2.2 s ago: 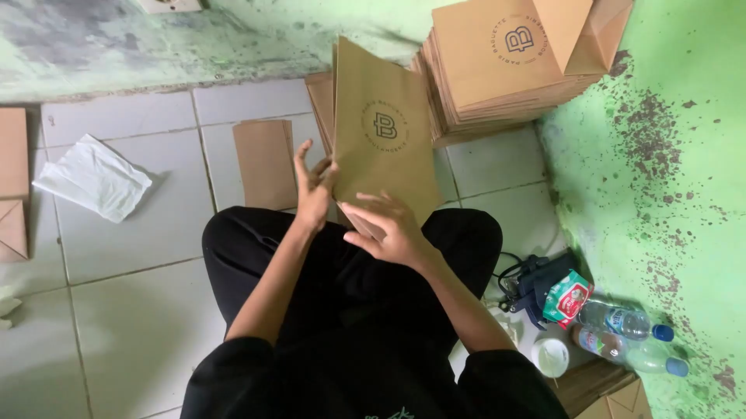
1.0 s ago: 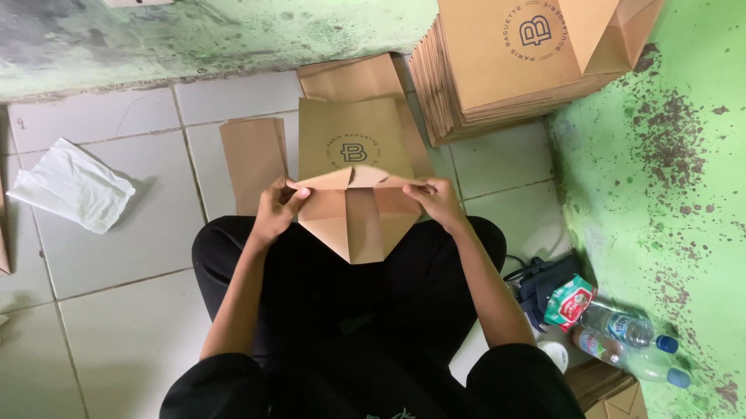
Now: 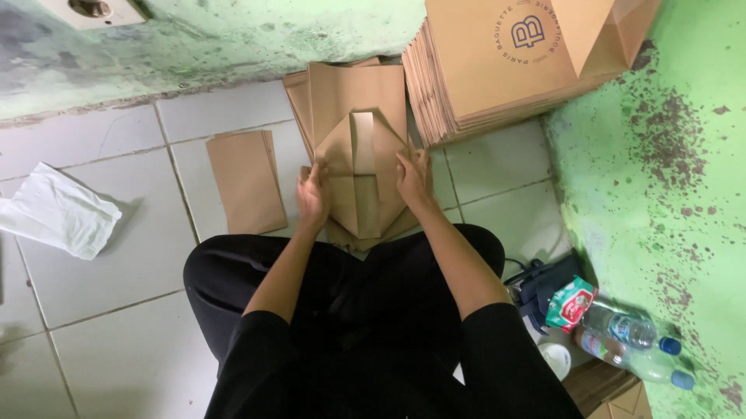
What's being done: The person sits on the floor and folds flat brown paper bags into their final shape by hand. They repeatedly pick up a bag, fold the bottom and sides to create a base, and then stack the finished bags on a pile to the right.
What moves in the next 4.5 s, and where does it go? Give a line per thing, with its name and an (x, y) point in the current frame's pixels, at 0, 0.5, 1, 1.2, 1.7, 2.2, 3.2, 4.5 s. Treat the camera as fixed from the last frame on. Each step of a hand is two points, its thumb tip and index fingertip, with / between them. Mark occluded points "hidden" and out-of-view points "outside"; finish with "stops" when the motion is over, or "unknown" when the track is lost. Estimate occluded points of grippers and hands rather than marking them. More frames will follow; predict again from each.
left hand: (324, 171)/(326, 165) (342, 169)/(342, 157) (361, 173)/(343, 160) (369, 184)/(340, 159) (327, 159)/(331, 160) (338, 180)/(340, 172) (326, 193)/(333, 175) (347, 230)/(344, 202)
right hand: (401, 164)/(398, 154) (384, 179)/(379, 144) (366, 165)/(375, 138) (378, 156)/(379, 121) (377, 154)/(378, 160) (364, 186)/(355, 163) (387, 159)/(383, 152) (392, 224)/(388, 184)

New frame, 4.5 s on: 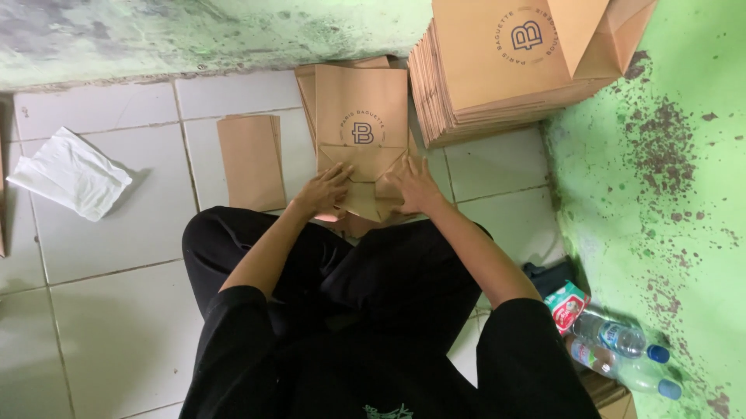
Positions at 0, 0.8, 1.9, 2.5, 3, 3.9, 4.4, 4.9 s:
brown paper bag with logo: (362, 140) (360, 134) (357, 115) (359, 113) (364, 119) (361, 119) (355, 131) (322, 139)
left hand: (345, 218)/(344, 191) (330, 205)/(339, 186) (358, 194)/(351, 175) (328, 196)/(345, 179) (333, 176)/(335, 174) (353, 181)/(356, 155) (304, 172)/(315, 160) (246, 186)/(225, 164)
right hand: (388, 213)/(387, 174) (393, 202)/(382, 196) (360, 198)/(370, 164) (396, 196)/(376, 169) (397, 186)/(395, 180) (388, 185)/(371, 147) (411, 174)/(402, 154) (340, 165)/(334, 159)

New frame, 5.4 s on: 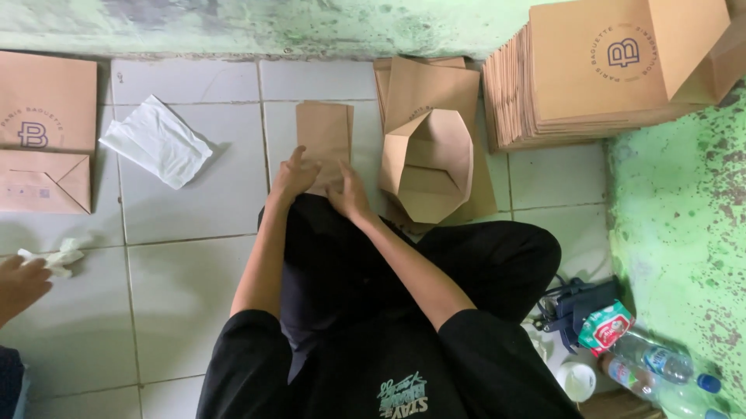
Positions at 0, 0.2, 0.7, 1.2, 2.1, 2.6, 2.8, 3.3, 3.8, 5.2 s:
brown paper bag with logo: (429, 140) (429, 140) (429, 140) (468, 132) (487, 132) (465, 130) (461, 129) (457, 127) (456, 129) (458, 141)
rectangular brown cardboard insert: (323, 142) (321, 139) (402, 123) (417, 162) (448, 164) (429, 160) (431, 154) hidden hidden hidden
left hand: (322, 168)/(305, 149) (318, 163)/(304, 147) (347, 164)/(337, 157) (384, 175)/(379, 161) (453, 172)/(417, 160) (437, 196)/(421, 176) (448, 180)/(452, 168) (400, 149)/(402, 147) (408, 192)/(415, 166) (395, 226)/(405, 188)
right hand: (326, 186)/(336, 158) (331, 176)/(341, 156) (381, 157)/(392, 151) (473, 156)/(482, 147) (458, 155)/(485, 139) (444, 153)/(469, 141) (459, 143)/(452, 147) (458, 157)/(463, 126) (446, 188)/(445, 163) (458, 202)/(448, 185)

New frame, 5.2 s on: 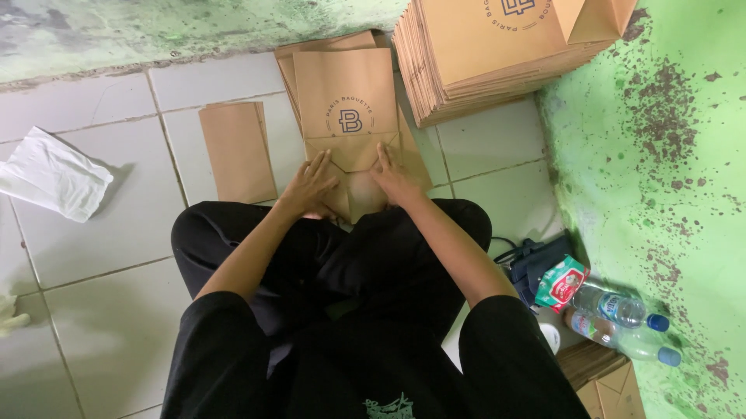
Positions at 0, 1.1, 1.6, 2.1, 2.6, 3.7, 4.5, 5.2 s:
brown paper bag with logo: (349, 128) (350, 121) (348, 122) (347, 121) (347, 118) (350, 120) (347, 117) (341, 112)
left hand: (332, 223)/(335, 182) (343, 184)/(339, 170) (347, 187)/(342, 165) (324, 186)/(331, 150) (315, 185)/(330, 150) (368, 183)/(369, 157) (337, 179)/(335, 164) (338, 176)/(292, 174)
right hand: (392, 187)/(378, 171) (377, 173)/(374, 163) (383, 182)/(378, 161) (356, 175)/(352, 169) (331, 182)/(343, 163) (380, 182)/(370, 163) (392, 180)/(398, 176) (378, 172)/(410, 135)

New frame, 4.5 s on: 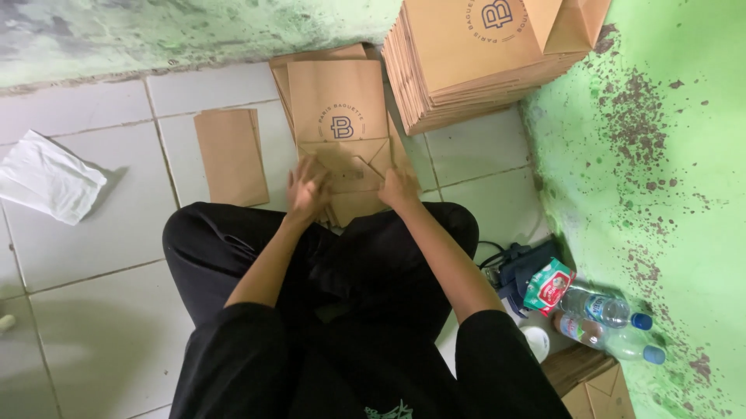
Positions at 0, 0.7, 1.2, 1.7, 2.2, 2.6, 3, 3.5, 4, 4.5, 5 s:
brown paper bag with logo: (339, 126) (336, 120) (388, 80) (462, 46) outside (484, 21) (486, 11) (506, 6) (503, 26) stops
brown paper bag with logo: hidden hidden (342, 131) (342, 131) (342, 131) (342, 131) (342, 131) (342, 131) (349, 137) (344, 143) (339, 116)
left hand: (329, 183)/(327, 169) (329, 179)/(285, 176) (414, 155)/(359, 129) (489, 122)/(428, 105) (537, 101)/(549, 46) (511, 123)/(525, 79) (464, 87)/(473, 62) (472, 89)/(478, 46) (338, 192)/(316, 167) (332, 196)/(313, 180) (313, 178)/(294, 160)
right hand: (382, 185)/(388, 182) (367, 173)/(398, 138) (455, 138)/(526, 97) (502, 124)/(531, 115) (623, 30)/(616, 28) (564, 29)/(585, 27) (564, 26)/(574, 28) (554, 49)/(561, 24) (393, 158)/(399, 133) (386, 164)/(400, 141) (363, 180)/(361, 176)

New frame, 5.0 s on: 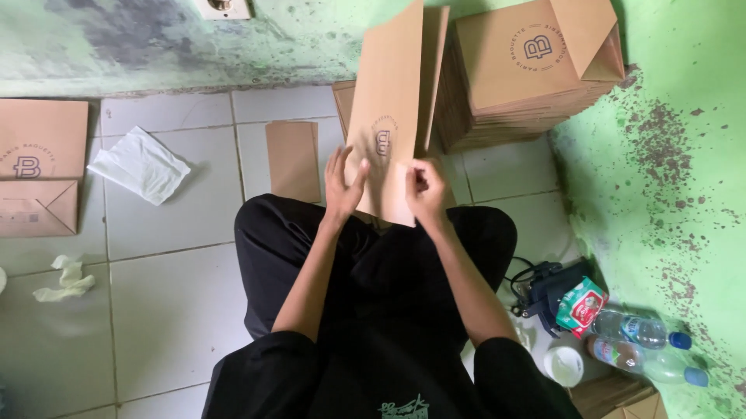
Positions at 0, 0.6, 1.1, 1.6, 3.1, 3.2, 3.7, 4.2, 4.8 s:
brown paper bag with logo: (394, 114) (331, 116) (343, 77) (363, 103) (365, 89) (366, 101) (364, 111) (367, 110) (347, 120)
left hand: (369, 164)/(352, 150) (342, 177)/(315, 131) (359, 164)/(370, 100) (352, 161)/(363, 122) (344, 135)/(340, 121) (349, 154)/(337, 136) (343, 162)/(330, 153) (334, 185)/(325, 160) (311, 179)/(295, 178)
right hand: (411, 169)/(410, 164) (334, 216)/(341, 232) (371, 110)/(369, 83) (369, 133)/(368, 127) (375, 114)/(360, 97) (369, 127)/(357, 112) (376, 159)/(375, 149) (369, 188)/(369, 173) (382, 171)/(412, 168)

